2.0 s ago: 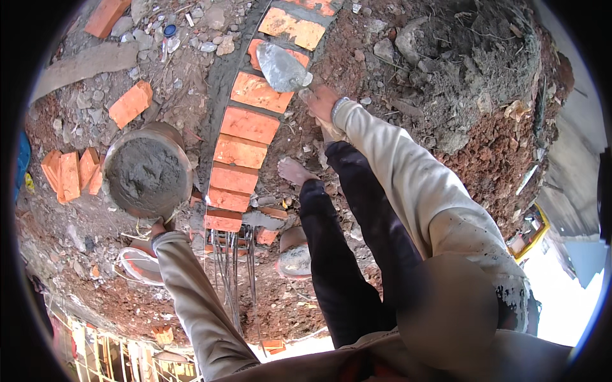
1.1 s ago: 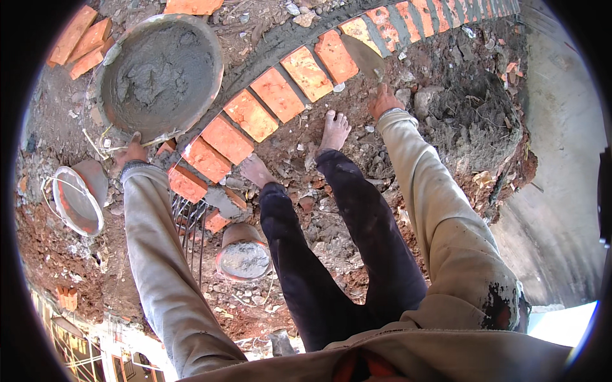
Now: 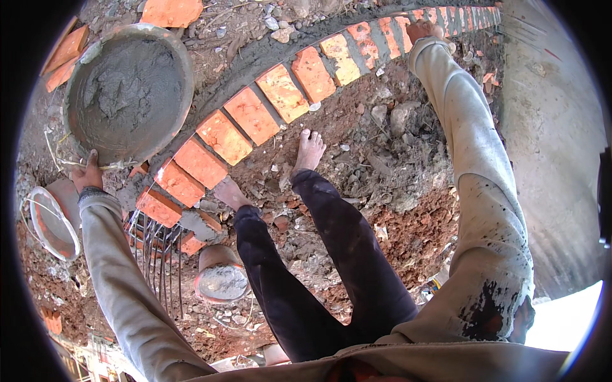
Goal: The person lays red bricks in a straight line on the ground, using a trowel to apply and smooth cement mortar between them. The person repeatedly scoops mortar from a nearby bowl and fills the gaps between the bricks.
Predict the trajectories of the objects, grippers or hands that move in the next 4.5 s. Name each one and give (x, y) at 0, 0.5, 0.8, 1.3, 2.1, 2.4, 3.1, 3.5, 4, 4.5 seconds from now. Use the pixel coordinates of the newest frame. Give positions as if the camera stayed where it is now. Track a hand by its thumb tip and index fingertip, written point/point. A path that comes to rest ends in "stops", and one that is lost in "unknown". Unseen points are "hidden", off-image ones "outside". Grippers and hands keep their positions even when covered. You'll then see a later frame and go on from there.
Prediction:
metal trowel with wooden handle: (319, 27) (273, 11) (144, 63) (171, 37) (170, 33) (171, 116) (295, 151) (328, 145) (333, 119) (350, 69)
round bucket of wet mortar: (129, 96) (139, 77) (130, 81) (127, 94) (124, 101) (130, 98) stops
left hand: (94, 152)/(83, 151) (101, 122)/(84, 130) (109, 121)/(91, 121) (115, 133)/(93, 129) (115, 136)/(94, 133) (114, 132)/(101, 132) (108, 155)/(113, 157) (286, 108)/(276, 99) (270, 60)/(265, 55) (278, 49)/(272, 44)
right hand: (415, 34)/(415, 26) (328, 53)/(315, 27) (184, 90)/(180, 73) (200, 26)/(203, 10) (201, 41)/(214, 21) (190, 119)/(197, 104) (319, 178)/(325, 180) (341, 176)/(345, 167) (337, 157)/(335, 158) (344, 112)/(355, 100)

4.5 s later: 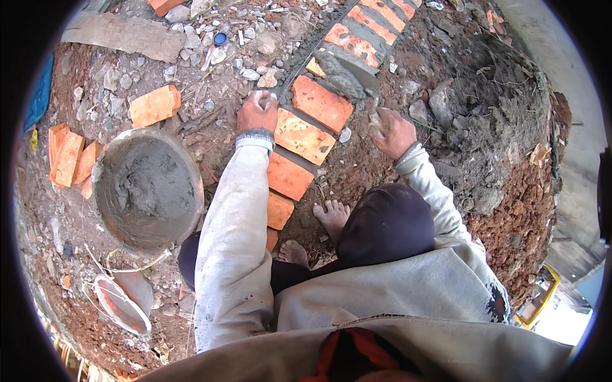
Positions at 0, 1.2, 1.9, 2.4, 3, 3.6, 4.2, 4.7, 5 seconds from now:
metal trowel with wooden handle: (352, 79) (345, 87) (362, 72) (333, 108) (328, 114) (326, 123) (328, 126) (338, 108) (335, 105)
left hand: (271, 98)/(265, 96) (297, 79)/(296, 72) (302, 95)/(292, 80) (304, 109)/(298, 108) (298, 120)/(285, 108) (308, 126)/(297, 117) (301, 127)/(297, 122) stops
right hand: (373, 128)/(378, 109) (367, 131)/(370, 116) (380, 120)/(384, 108) (364, 145)/(367, 131) (353, 161)/(357, 144) (350, 167)/(358, 152) (345, 167)/(353, 159) (359, 119)/(362, 122) (359, 121)/(364, 121)

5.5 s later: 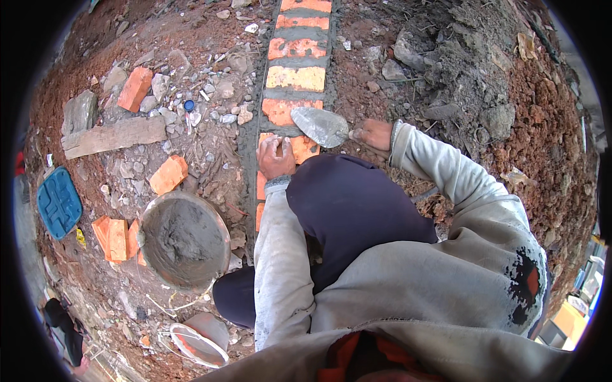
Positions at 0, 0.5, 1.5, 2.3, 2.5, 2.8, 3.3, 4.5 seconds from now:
metal trowel with wooden handle: (325, 128) (334, 120) (330, 126) (307, 135) (291, 107) (254, 97) (250, 119) (297, 137)
left hand: (285, 139)/(280, 139) (285, 142)/(281, 142) (292, 150)/(287, 143) (255, 121)/(253, 118) (248, 126)/(251, 125) (240, 131)/(238, 129) (243, 125)/(248, 123) (248, 121)/(251, 115)
right hand: (353, 131)/(357, 133) (352, 130)/(352, 146) (372, 126)/(362, 112) (336, 138)/(340, 134) (338, 106)/(334, 94) (288, 73)/(284, 72) (272, 88)/(273, 86) (321, 137)/(327, 134)

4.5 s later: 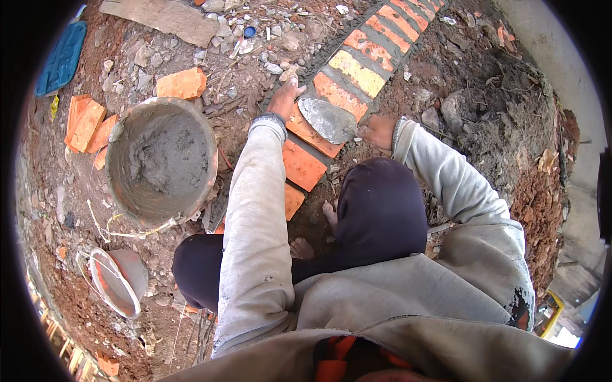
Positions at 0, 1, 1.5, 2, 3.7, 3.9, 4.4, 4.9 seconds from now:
metal trowel with wooden handle: (333, 122) (374, 128) (369, 147) (374, 156) (130, 187) (123, 165) stops
round bucket of wet mortar: (162, 163) (162, 163) (162, 163) (162, 163) (164, 173) (176, 166) (165, 178) (172, 169)
left hand: (296, 81)/(298, 77) (288, 87)/(286, 80) (243, 87)/(245, 75) (219, 272)/(219, 257) (159, 206)/(161, 210) (160, 205)/(163, 212) (162, 209)/(165, 216) (162, 204)/(163, 213)
right hand: (355, 136)/(358, 136) (388, 148)/(394, 149) (386, 171)/(385, 173) (377, 178)/(375, 188) (209, 148)/(221, 127) (204, 121)/(196, 108) (181, 181)/(185, 161) (206, 137)/(200, 111)

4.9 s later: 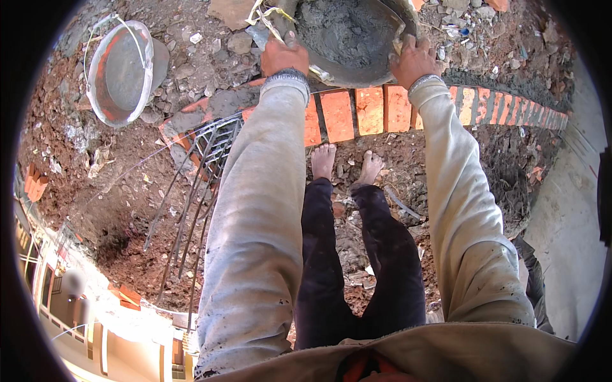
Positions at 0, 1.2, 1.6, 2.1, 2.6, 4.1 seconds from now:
metal trowel with wooden handle: (397, 27) (356, 51) (350, 41) (397, 77) (431, 188) (434, 127)
round bucket of wet mortar: (344, 33) (337, 29) (334, 27) (315, 28) (324, 27) (350, 30)
left hand: (298, 42)/(283, 47) (274, 42)/(267, 52) (266, 43)/(249, 50) (245, 49)/(237, 50) (250, 35)/(240, 44) (402, 108)/(395, 105)
right hand: (399, 55)/(412, 38) (345, 94)/(347, 92) (323, 87)/(321, 87) (371, 132)/(367, 118) (407, 228)/(404, 215) (401, 159)/(412, 149)

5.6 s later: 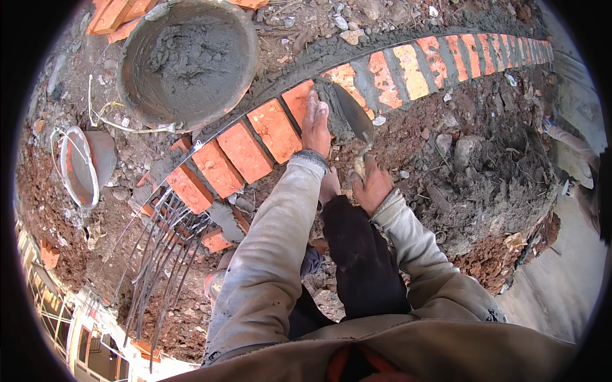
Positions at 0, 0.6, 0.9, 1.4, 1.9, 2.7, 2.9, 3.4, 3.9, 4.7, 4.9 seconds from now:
metal trowel with wooden handle: (355, 115) (349, 114) (342, 114) (351, 107) (337, 134) (317, 132) (313, 131) (312, 126) (304, 127) (309, 130) (309, 130)
left hand: (319, 104)/(314, 95) (318, 105)/(310, 87) (314, 99)/(312, 83) (308, 111)/(306, 93) (300, 128)/(299, 108) (269, 125)/(272, 109) (271, 124)/(274, 106) (273, 123)/(278, 104) (278, 130)/(282, 117) (278, 129)/(281, 110) (278, 129)/(282, 110)
right hand: (353, 177)/(366, 162) (344, 166)/(357, 158) (343, 165)/(354, 153) (368, 159)/(374, 143) (333, 180)/(339, 169) (319, 178)/(331, 167) (315, 177)/(326, 166) (311, 176)/(323, 163) (311, 173)/(323, 161) (313, 178)/(321, 169) (313, 177)/(322, 165)

